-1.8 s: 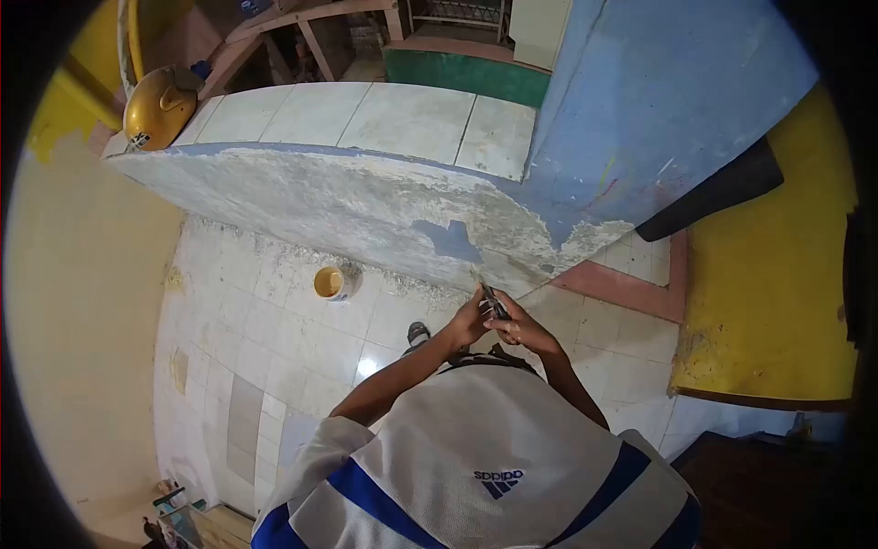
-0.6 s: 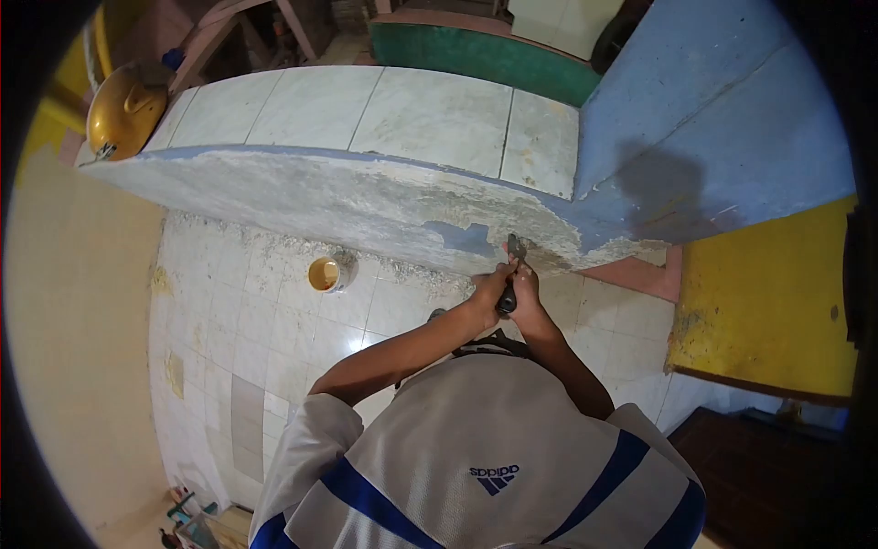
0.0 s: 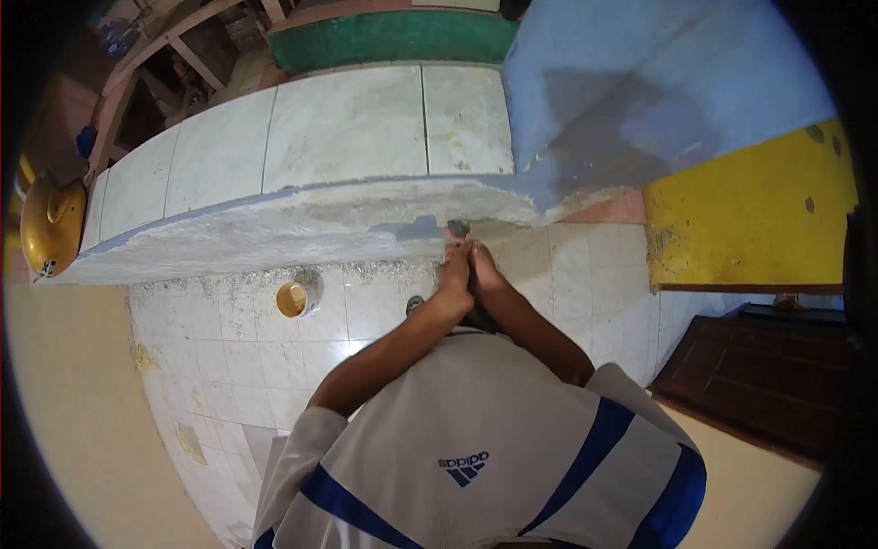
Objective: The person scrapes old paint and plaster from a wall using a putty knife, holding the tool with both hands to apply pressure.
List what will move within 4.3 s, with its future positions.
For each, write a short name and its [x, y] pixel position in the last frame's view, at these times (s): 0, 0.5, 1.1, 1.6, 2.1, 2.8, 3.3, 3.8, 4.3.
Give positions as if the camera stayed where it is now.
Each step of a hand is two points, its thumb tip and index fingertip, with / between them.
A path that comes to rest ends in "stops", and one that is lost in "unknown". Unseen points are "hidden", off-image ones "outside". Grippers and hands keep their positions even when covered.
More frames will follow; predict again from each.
putty knife with black handle: [464, 240] [446, 238] [442, 239] [446, 240] [442, 237] [446, 239] [446, 238] [442, 242] [442, 234]
left hand: [468, 241]/[468, 251] [448, 239]/[445, 247] [444, 250]/[433, 262] [449, 246]/[442, 257] [446, 241]/[437, 254] stops
right hand: [455, 237]/[443, 232] [438, 227]/[429, 218] [436, 241]/[422, 226] [436, 236]/[425, 220] [434, 235]/[422, 223] [435, 233]/[425, 221] [433, 234]/[424, 220] [430, 238]/[420, 228] [430, 230]/[420, 218]

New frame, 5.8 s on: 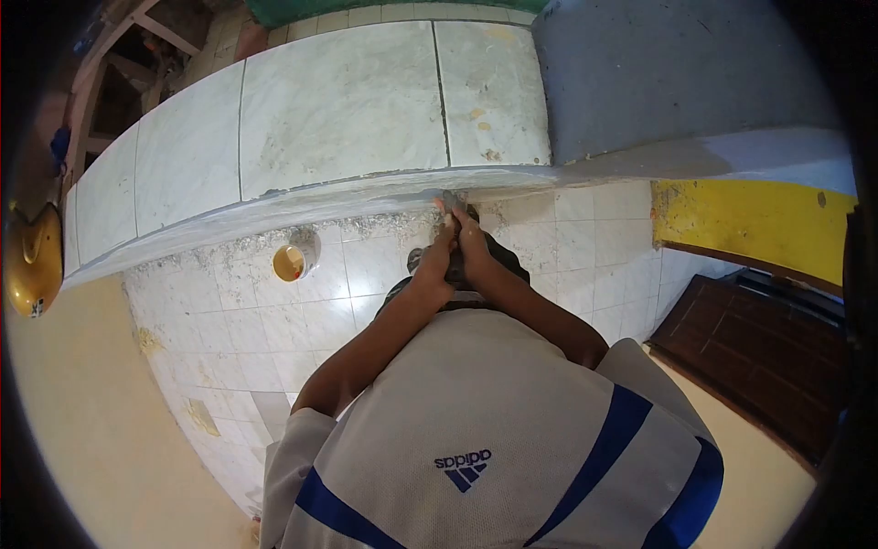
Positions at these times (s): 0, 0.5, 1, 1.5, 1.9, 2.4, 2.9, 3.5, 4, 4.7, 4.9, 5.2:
left hand: [447, 223]/[462, 233] [454, 219]/[479, 230] [458, 230]/[472, 237] [454, 220]/[475, 227] [455, 217]/[468, 223] [452, 224]/[464, 226] [445, 208]/[463, 217] [446, 222]/[468, 226] [447, 218]/[463, 224] [451, 219]/[463, 225] [446, 214]/[463, 221] [443, 206]/[465, 215]
right hand: [451, 209]/[434, 204] [454, 210]/[441, 209] [453, 216]/[445, 219] [446, 205]/[442, 210] [447, 204]/[443, 213] [449, 205]/[440, 205] [443, 198]/[432, 197] [441, 203]/[437, 212] [445, 205]/[433, 196] [450, 204]/[439, 206] stops

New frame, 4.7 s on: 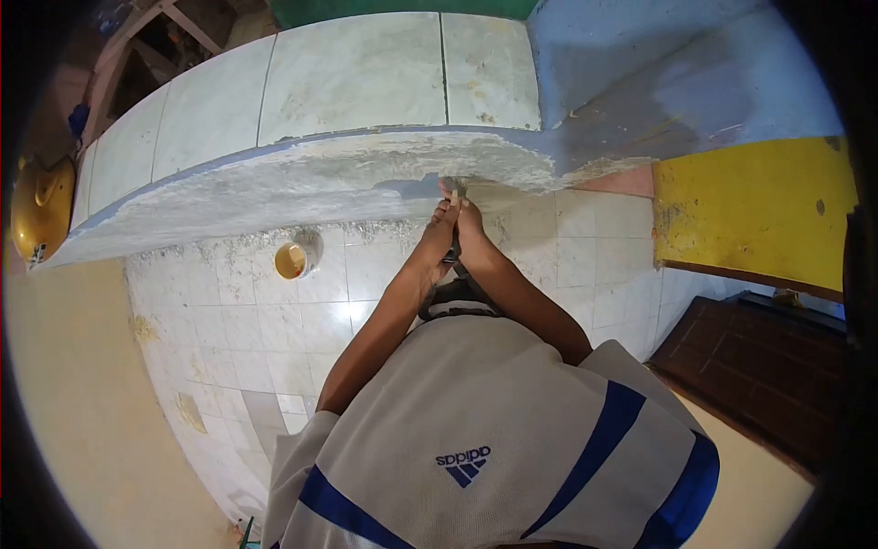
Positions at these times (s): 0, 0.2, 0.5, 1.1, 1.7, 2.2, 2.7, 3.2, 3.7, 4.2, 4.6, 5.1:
putty knife with black handle: [456, 203] [453, 205] [449, 207] [452, 216] [453, 213] [445, 221] [450, 213] [447, 212] [447, 215] [448, 219] [439, 212] [446, 218]
left hand: [450, 200]/[462, 209] [446, 192]/[462, 204] [444, 195]/[465, 207] [453, 208]/[478, 218] [449, 216]/[465, 222] [446, 212]/[463, 219] [450, 205]/[469, 211] [448, 206]/[465, 215] [447, 207]/[464, 218] [447, 205]/[466, 214] [444, 205]/[459, 217] [451, 210]/[468, 218]

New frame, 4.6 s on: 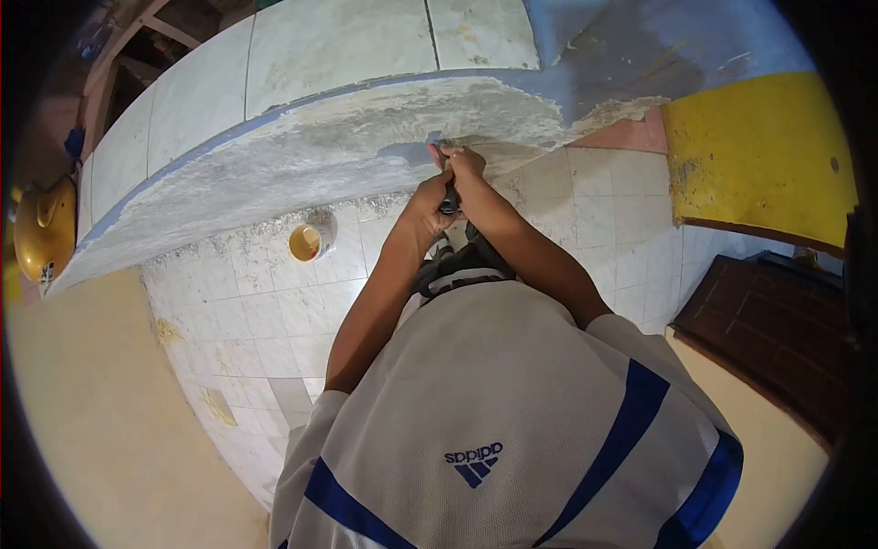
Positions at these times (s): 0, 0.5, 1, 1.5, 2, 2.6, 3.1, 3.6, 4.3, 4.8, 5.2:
putty knife with black handle: [446, 172] [454, 177] [460, 179] [454, 176] [455, 176] [463, 178] [456, 174] [451, 174] [458, 169] stops

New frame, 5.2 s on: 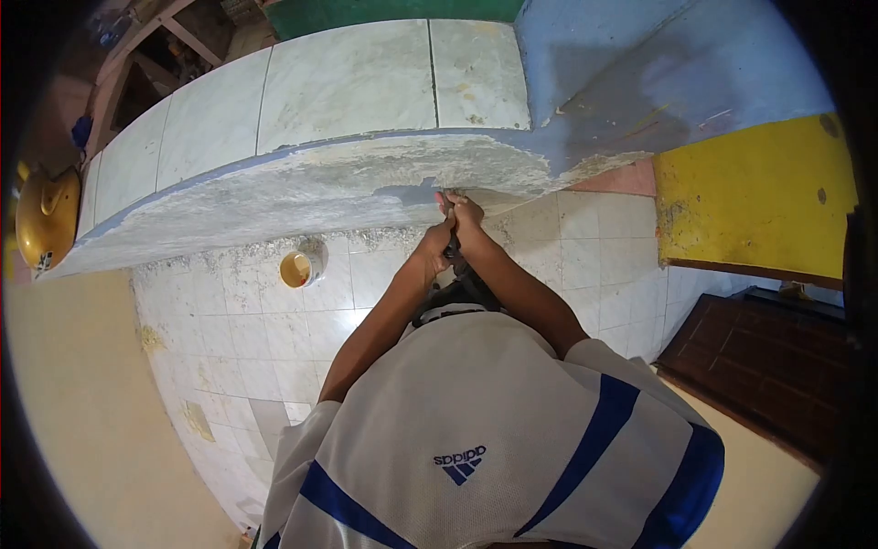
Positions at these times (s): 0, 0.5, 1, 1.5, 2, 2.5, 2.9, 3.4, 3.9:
putty knife with black handle: [450, 220] [458, 217] [453, 222] [470, 220] [462, 240] [451, 218] [443, 214] stops
left hand: [450, 209]/[466, 222] [458, 210]/[471, 222] [456, 216]/[467, 226] [475, 214]/[483, 233] [466, 239]/[474, 251] [454, 220]/[465, 238] [447, 211]/[453, 231] stops
right hand: [447, 192]/[447, 196] [454, 195]/[453, 197] [450, 193]/[450, 193] [463, 193]/[463, 194] [465, 222]/[459, 223] [445, 192]/[442, 191] stops

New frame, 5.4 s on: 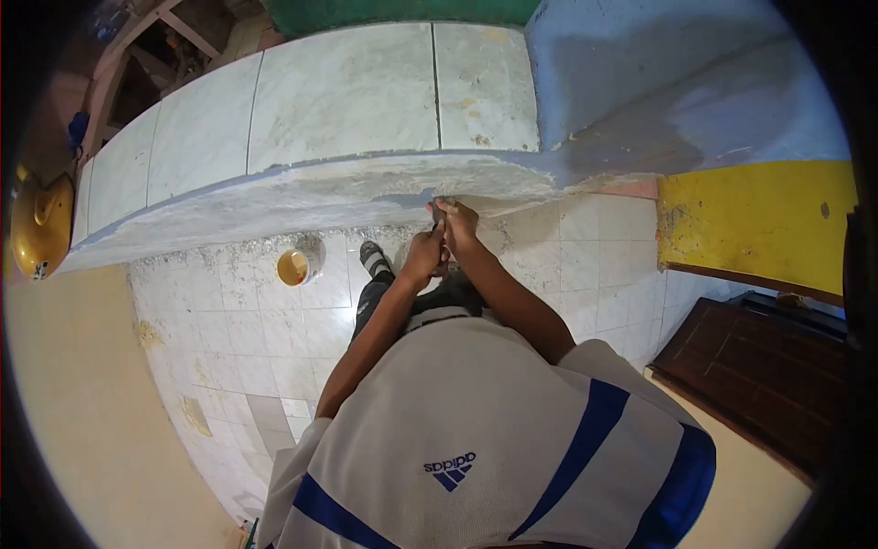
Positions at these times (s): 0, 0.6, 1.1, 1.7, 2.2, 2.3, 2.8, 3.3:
putty knife with black handle: [439, 221] [448, 223] [445, 224] [443, 225] [370, 267] [357, 277] [436, 313] [425, 370]
left hand: [441, 222]/[445, 244] [453, 224]/[455, 247] [450, 228]/[449, 248] [449, 227]/[452, 248] [377, 262]/[378, 274] [369, 276]/[371, 289] [426, 332]/[426, 325] [402, 387]/[407, 379]
right hand: [436, 200]/[437, 198] [446, 203]/[444, 199] [444, 204]/[441, 199] [445, 197]/[436, 201] [541, 299]/[548, 308] [541, 307]/[544, 311] [497, 314]/[495, 306] [474, 212]/[476, 165]

